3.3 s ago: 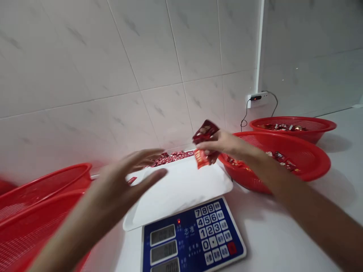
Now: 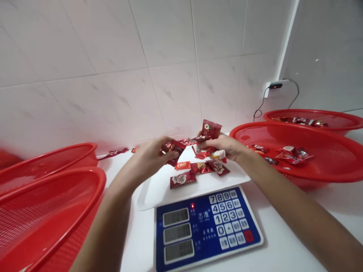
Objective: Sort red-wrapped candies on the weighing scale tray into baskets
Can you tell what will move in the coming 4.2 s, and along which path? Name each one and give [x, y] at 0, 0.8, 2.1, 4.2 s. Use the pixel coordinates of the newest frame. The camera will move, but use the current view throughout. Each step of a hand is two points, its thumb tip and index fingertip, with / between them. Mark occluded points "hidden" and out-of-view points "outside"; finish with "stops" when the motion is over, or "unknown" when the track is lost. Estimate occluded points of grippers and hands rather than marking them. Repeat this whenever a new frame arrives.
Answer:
square dark red patterned packet: [211, 130] [225, 118] [206, 144] [215, 113]
long white and red snack packet: [217, 155] [230, 151] [222, 167] [238, 137]
left hand: [180, 150]/[180, 148] [191, 139]/[193, 122] [199, 145]/[198, 138] [194, 193]/[199, 188]
right hand: [196, 149]/[196, 139] [205, 141]/[206, 132] [204, 166]/[197, 155] [212, 115]/[215, 126]

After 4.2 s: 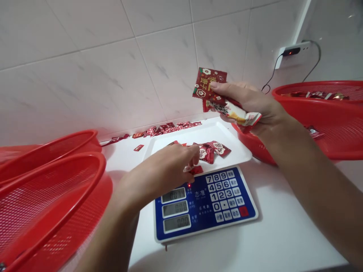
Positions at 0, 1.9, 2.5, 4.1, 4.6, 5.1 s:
square dark red patterned packet: [209, 83] hidden outside [231, 52] [214, 78] [200, 107]
long white and red snack packet: [235, 113] hidden [293, 58] [249, 100] [235, 115] [221, 134]
left hand: [189, 174]/[193, 169] [195, 137]/[183, 119] [221, 147]/[213, 141] [84, 163]/[79, 168] unknown

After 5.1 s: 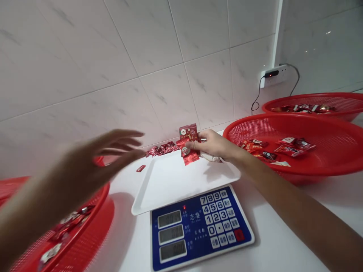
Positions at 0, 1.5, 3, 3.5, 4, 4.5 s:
square dark red patterned packet: [189, 134] [183, 175] stops
long white and red snack packet: [209, 156] [211, 158] [214, 142] [211, 159] [210, 161] [203, 149]
red candy packet with round label: [190, 153] [179, 140] [174, 166] [165, 180] [165, 180] hidden
left hand: [156, 153]/[150, 135] [190, 146]/[186, 153] [174, 165]/[163, 179] [182, 145]/[180, 143] [181, 149]/[183, 145] [193, 152]/[191, 139]
right hand: [180, 146]/[184, 147] [175, 136]/[179, 133] [188, 120]/[186, 119] [171, 136]/[177, 145] [170, 137]/[178, 145] [180, 132]/[187, 133]

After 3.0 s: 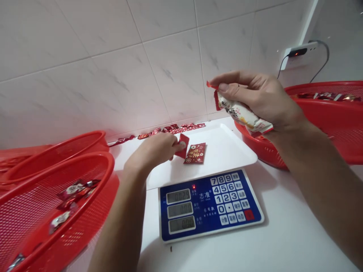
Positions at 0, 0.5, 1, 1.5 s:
long white and red snack packet: [243, 115] [243, 132] [241, 134] [221, 127]
red candy packet with round label: [182, 146] [183, 154] [183, 154] hidden
left hand: [183, 144]/[171, 158] [205, 114]/[203, 113] [203, 120]/[206, 116] [211, 128]/[210, 113]
right hand: [213, 85]/[210, 84] [196, 100]/[198, 116] [196, 100]/[199, 116] [197, 104]/[203, 108]

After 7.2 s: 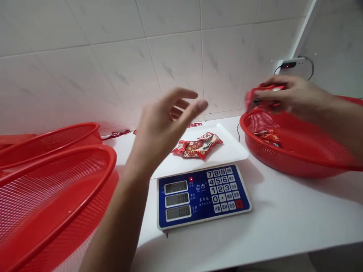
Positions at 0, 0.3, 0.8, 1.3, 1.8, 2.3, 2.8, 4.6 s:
red candy packet with black lettering: [255, 98] [185, 107] [183, 133] [178, 136] [178, 136] [178, 136] [178, 136] hidden
bunch of orange and red candies: [272, 94] [205, 110] [239, 93] [236, 96] [237, 94] [252, 83] [284, 73] [214, 135]
left hand: [208, 105]/[203, 102] [186, 108]/[182, 111] [183, 124]/[180, 132] [165, 91]/[168, 90] [168, 92]/[172, 91] [223, 127]/[209, 99] [226, 137]/[224, 135] unknown
right hand: [250, 98]/[255, 95] [193, 97]/[196, 106] [232, 73]/[226, 84] [233, 73]/[228, 83] [234, 72]/[230, 82] [245, 61]/[241, 73] [263, 40]/[246, 69] [279, 130]/[267, 116]

